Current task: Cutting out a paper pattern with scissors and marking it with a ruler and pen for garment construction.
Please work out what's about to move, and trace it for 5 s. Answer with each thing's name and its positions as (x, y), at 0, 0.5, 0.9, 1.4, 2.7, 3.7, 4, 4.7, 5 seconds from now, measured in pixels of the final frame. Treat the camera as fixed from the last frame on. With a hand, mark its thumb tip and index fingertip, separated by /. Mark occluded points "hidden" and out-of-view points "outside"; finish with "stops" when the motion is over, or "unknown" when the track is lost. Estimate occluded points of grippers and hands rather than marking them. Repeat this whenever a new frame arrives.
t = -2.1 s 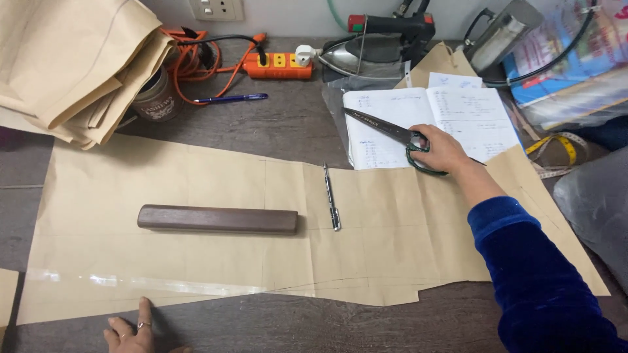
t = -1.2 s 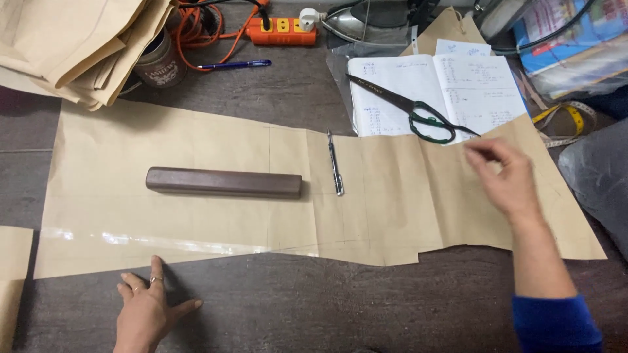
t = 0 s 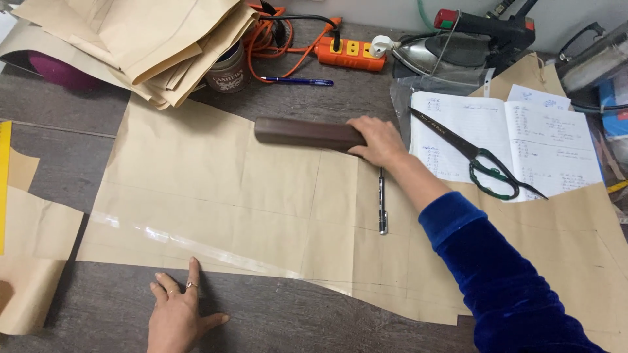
long brown weight bar: (319, 135) (341, 121) stops
black and silver pen: (382, 201) (382, 201) (378, 192) (415, 228) (420, 260) (422, 258) (418, 263) (413, 266) (414, 265)
long tan paper pattern: (337, 221) (337, 221) (337, 221) (337, 221) (294, 229) (271, 226) (263, 231) (265, 233) (268, 237)
left hand: (228, 317)/(191, 260) (226, 314)/(189, 259) (229, 303)/(195, 258) (162, 277)/(160, 276) (132, 260)/(137, 258) (136, 277)/(114, 261) (103, 270)/(96, 267) (119, 276)/(116, 275) (131, 279)/(126, 275)
right hand: (346, 151)/(346, 126) (377, 155)/(387, 140) (377, 208)/(385, 189) (413, 241)/(411, 238) (423, 264)/(420, 251) (420, 267)/(412, 258) (416, 267)/(407, 259) (411, 269)/(402, 261) (411, 268)/(402, 260)

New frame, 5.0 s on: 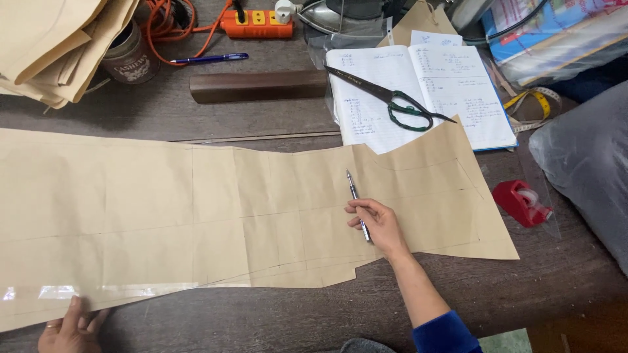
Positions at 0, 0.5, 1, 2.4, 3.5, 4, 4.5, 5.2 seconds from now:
black and silver pen: (358, 205) (359, 206) (359, 206) (377, 199) (377, 223) (375, 265) (317, 268) (208, 301)
left hand: (78, 298)/(72, 296) (82, 299)/(80, 306) (86, 299)/(77, 316) (95, 303)/(90, 309) outside unknown
right hand: (358, 208)/(349, 205) (358, 208)/(350, 205) (358, 208)/(351, 205) (374, 206)/(372, 193) (366, 222)/(359, 220) (362, 263)/(353, 259) (305, 267)/(298, 266) (191, 329)/(174, 311)

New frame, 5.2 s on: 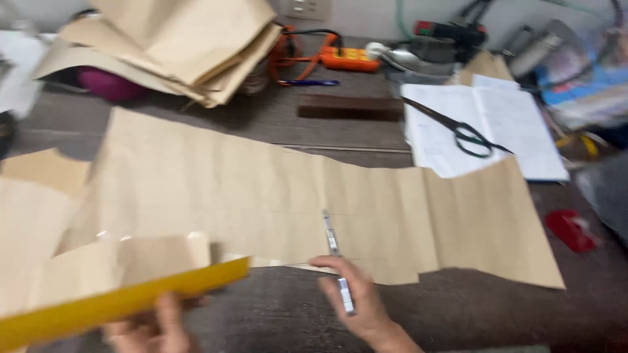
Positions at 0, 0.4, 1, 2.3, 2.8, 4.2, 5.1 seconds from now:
black and silver pen: (337, 261) (393, 254) (450, 257) (440, 252) (444, 258) (447, 257) (469, 267)
long tan paper pattern: (306, 211) (306, 211) (306, 211) (310, 238) (315, 243) stops
yellow ruler: (74, 314) (250, 288) (318, 227) (280, 251) (308, 195) (318, 190) (311, 234)
smaller tan paper piece: (69, 270) (163, 267) (163, 267) hidden hidden hidden hidden
left hand: (164, 288)/(125, 283) (320, 282)/(320, 289) (325, 260)/(323, 225) (280, 251)/(269, 252) (313, 193)/(297, 192) (326, 192)/(305, 191) (315, 235)/(303, 228)
right hand: (323, 281)/(312, 265) (382, 263)/(380, 252) (436, 258)/(436, 265) (418, 261)/(423, 255) (421, 262)/(423, 258) (421, 258)/(425, 257) (457, 264)/(452, 257)

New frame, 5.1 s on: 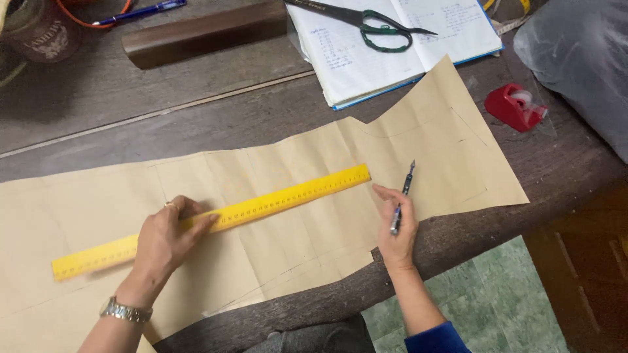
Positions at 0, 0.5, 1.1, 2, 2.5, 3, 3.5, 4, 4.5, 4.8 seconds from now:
black and silver pen: (403, 197) (406, 185) (408, 183) (419, 186) (426, 188) (426, 189) (426, 187) (425, 186) (427, 188) (430, 189)
yellow ruler: (214, 222) (223, 228) (232, 223) (236, 222) (231, 224) (231, 227) (231, 226) (235, 222) stops
left hand: (217, 222)/(202, 217) (224, 224)/(211, 223) (230, 224)/(209, 225) (235, 222)/(211, 226) (234, 222)/(211, 225) (237, 224)/(214, 228) (237, 225)/(213, 229) (242, 220)/(215, 224) stops
right hand: (389, 199)/(383, 191) (397, 183)/(400, 172) (394, 176)/(398, 168) (402, 175)/(401, 173) (409, 177)/(406, 178) (410, 178)/(407, 177) (411, 177)/(407, 176) (412, 177)/(407, 174) (410, 178)/(410, 177) (412, 179)/(412, 178)

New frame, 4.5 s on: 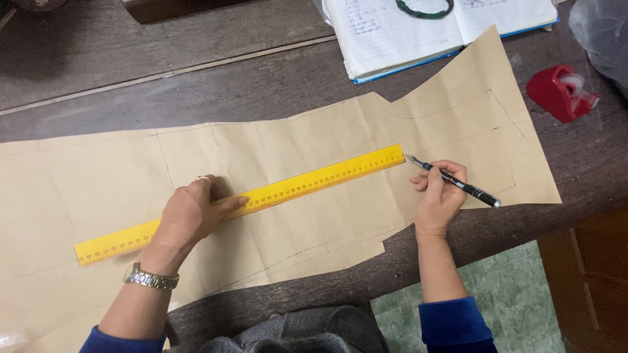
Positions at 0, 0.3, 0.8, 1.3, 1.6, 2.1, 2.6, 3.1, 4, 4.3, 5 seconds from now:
black and silver pen: (452, 180) (455, 181) (455, 181) (454, 182) (454, 180) (450, 181) (449, 181) (447, 183) (441, 178) (438, 179) (480, 131)
yellow ruler: (242, 204) (242, 204) (241, 203) (244, 203) (239, 206) (234, 210) (230, 211) (232, 212) (158, 224) (135, 218) (226, 288)
left hand: (247, 202)/(224, 203) (248, 203)/(224, 203) (248, 203)/(224, 203) (248, 203)/(224, 202) (240, 208)/(218, 208) (238, 208)/(215, 210) (240, 210)/(215, 212) (238, 210)/(217, 210) (166, 232)/(162, 241) (146, 229)/(137, 234) (210, 276)/(221, 278)
right hand: (435, 167)/(435, 166) (437, 169)/(436, 168) (436, 168)/(435, 169) (435, 169)/(432, 168) (437, 168)/(432, 165) (429, 167)/(428, 165) (426, 168)/(424, 167) (422, 168)/(420, 169) (432, 162)/(423, 153) (429, 162)/(420, 155) (453, 120)/(442, 116)

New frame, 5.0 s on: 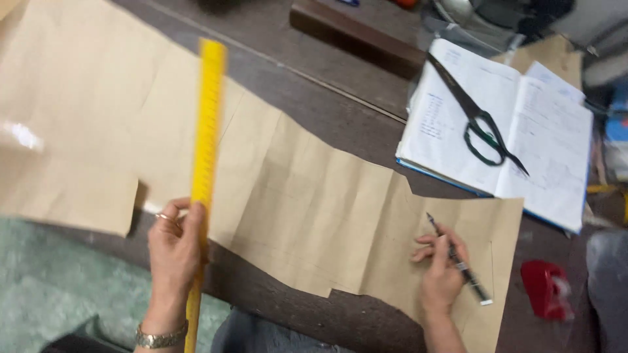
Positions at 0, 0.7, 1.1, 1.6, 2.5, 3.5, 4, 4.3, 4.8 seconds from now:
black and silver pen: (458, 260) (331, 167) (335, 170) (332, 176) stops
yellow ruler: (200, 221) (239, 304) (234, 292) (228, 301) (224, 301) stops
left hand: (198, 203)/(203, 211) (242, 287)/(240, 280) (240, 282)/(236, 257) (241, 278)/(237, 256) stops
right hand: (444, 237)/(439, 229) (308, 172)/(303, 171) (309, 176)/(308, 177) (307, 181)/(303, 182) stops

